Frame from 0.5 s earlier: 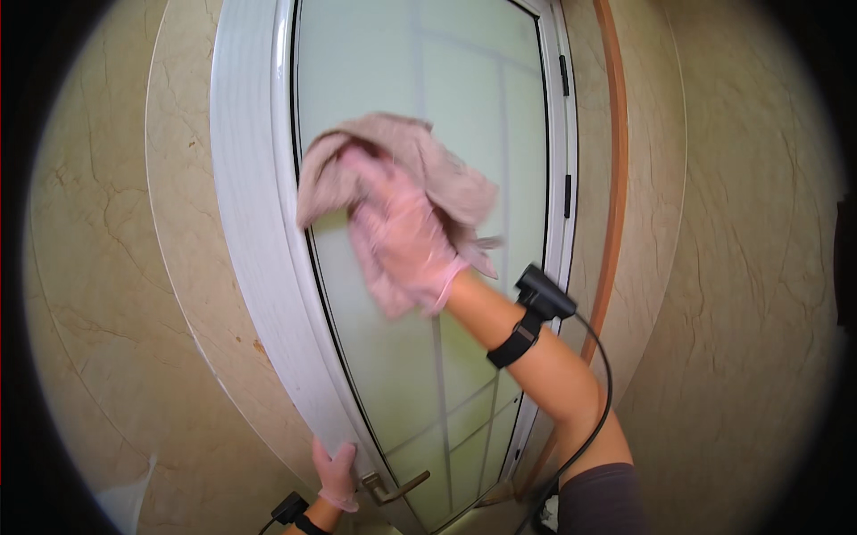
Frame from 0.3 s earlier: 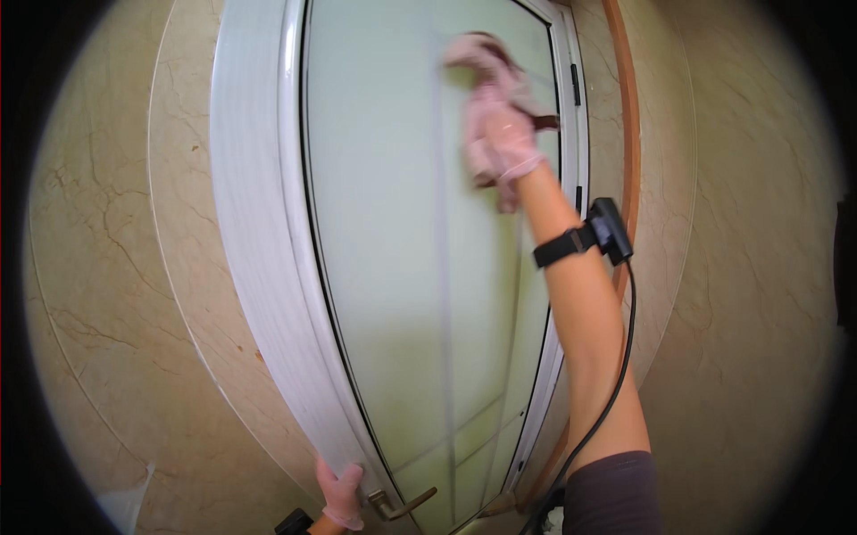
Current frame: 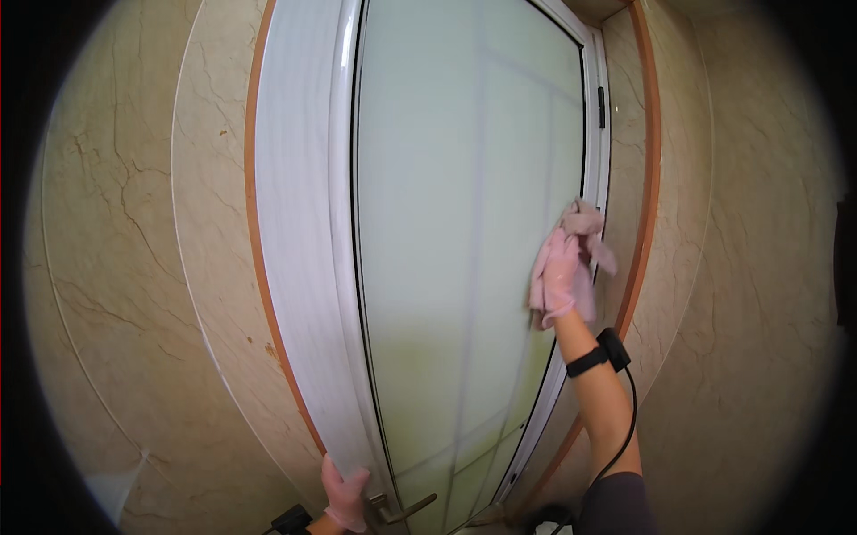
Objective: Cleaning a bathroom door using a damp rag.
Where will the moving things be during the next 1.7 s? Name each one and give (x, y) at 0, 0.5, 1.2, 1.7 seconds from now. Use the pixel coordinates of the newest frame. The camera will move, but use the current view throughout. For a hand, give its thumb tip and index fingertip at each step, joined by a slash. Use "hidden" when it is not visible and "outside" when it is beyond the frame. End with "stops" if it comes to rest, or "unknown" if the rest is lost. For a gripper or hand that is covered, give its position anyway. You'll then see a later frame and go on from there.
pinkish-beige rag: (572, 257) (494, 57) (374, 17) (308, 149)
white door with frosted glass: (449, 267) (446, 265) (444, 247) (449, 259)
left hand: (364, 474)/(350, 447) (358, 464)/(347, 439) (355, 435)/(348, 418) (352, 431)/(347, 411)
right hand: (559, 232)/(562, 229) (476, 61)/(483, 32) (324, 20)/(334, 20) (297, 171)/(275, 128)

